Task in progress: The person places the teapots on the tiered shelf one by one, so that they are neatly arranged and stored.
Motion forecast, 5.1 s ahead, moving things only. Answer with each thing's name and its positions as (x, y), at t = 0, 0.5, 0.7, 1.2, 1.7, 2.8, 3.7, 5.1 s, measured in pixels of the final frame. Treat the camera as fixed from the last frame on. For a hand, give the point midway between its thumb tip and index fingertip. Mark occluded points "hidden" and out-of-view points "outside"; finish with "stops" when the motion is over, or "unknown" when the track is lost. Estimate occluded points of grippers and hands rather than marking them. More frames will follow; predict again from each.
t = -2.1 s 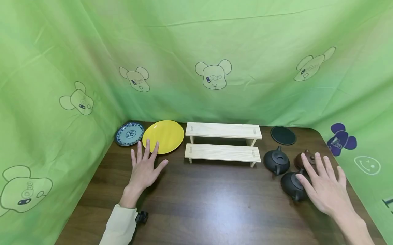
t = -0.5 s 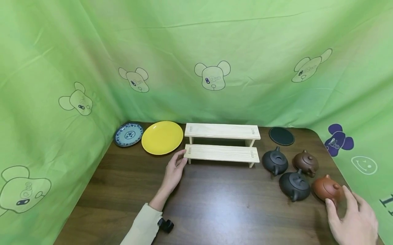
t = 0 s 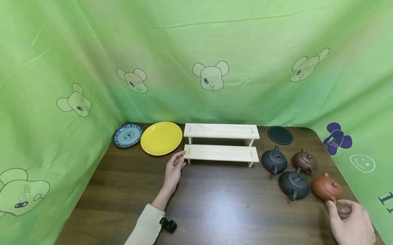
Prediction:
red-orange clay teapot: (327, 188) (327, 188) (327, 188) (326, 189) (326, 189) (331, 179) (291, 160) (242, 141)
right hand: (343, 204) (337, 204) (335, 203) (331, 202) (333, 202) (335, 193) (296, 175) (247, 154)

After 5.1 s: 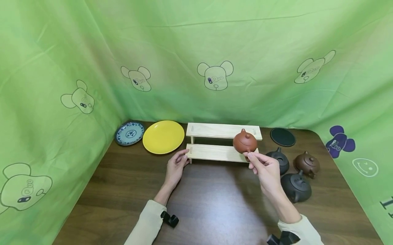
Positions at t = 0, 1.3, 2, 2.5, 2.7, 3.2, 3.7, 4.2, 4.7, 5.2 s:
red-orange clay teapot: (245, 142) (215, 134) (208, 128) (205, 126) stops
right hand: (250, 155) (216, 144) (208, 138) (204, 135) (203, 134) (204, 134) (206, 136) (214, 139) (221, 144) (235, 149)

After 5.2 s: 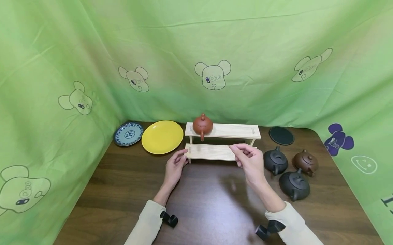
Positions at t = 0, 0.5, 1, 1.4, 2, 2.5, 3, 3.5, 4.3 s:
right hand: (233, 148) (254, 156) (268, 163) (284, 168) (308, 166) (321, 167) (322, 171) (320, 173) (317, 172)

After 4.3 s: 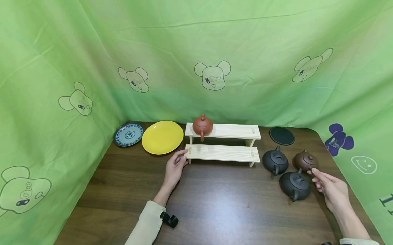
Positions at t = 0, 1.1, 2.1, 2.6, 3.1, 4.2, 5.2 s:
brown clay teapot: (305, 162) (314, 156) (300, 149) (291, 146) (287, 142) (265, 136) (250, 132)
right hand: (317, 172) (327, 167) (314, 159) (304, 157) (299, 154) (275, 146) (259, 140)

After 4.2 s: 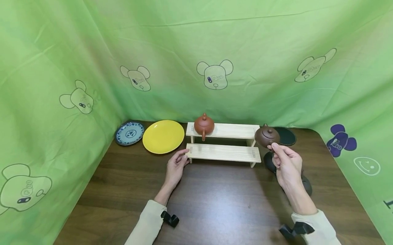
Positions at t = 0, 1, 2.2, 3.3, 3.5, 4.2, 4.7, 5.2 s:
brown clay teapot: (267, 137) (252, 132) (248, 127) stops
right hand: (277, 147) (261, 140) (255, 134) (263, 139) (265, 142) (277, 154) (284, 165) (293, 178)

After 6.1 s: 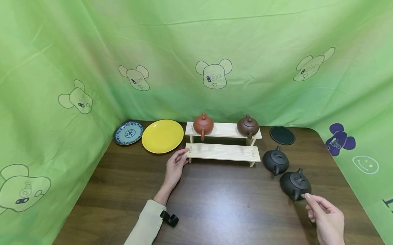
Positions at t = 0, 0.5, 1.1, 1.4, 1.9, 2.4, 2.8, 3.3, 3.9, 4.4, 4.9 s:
large black clay teapot: (295, 184) (295, 184) (295, 185) (295, 184) (296, 184) (299, 185) (304, 184) (298, 181) (279, 177) (262, 173) (249, 166)
right hand: (309, 197) (304, 202) (298, 197) (297, 196) (301, 196) (303, 197) (307, 197) (303, 197) (287, 194) (269, 191) (255, 184)

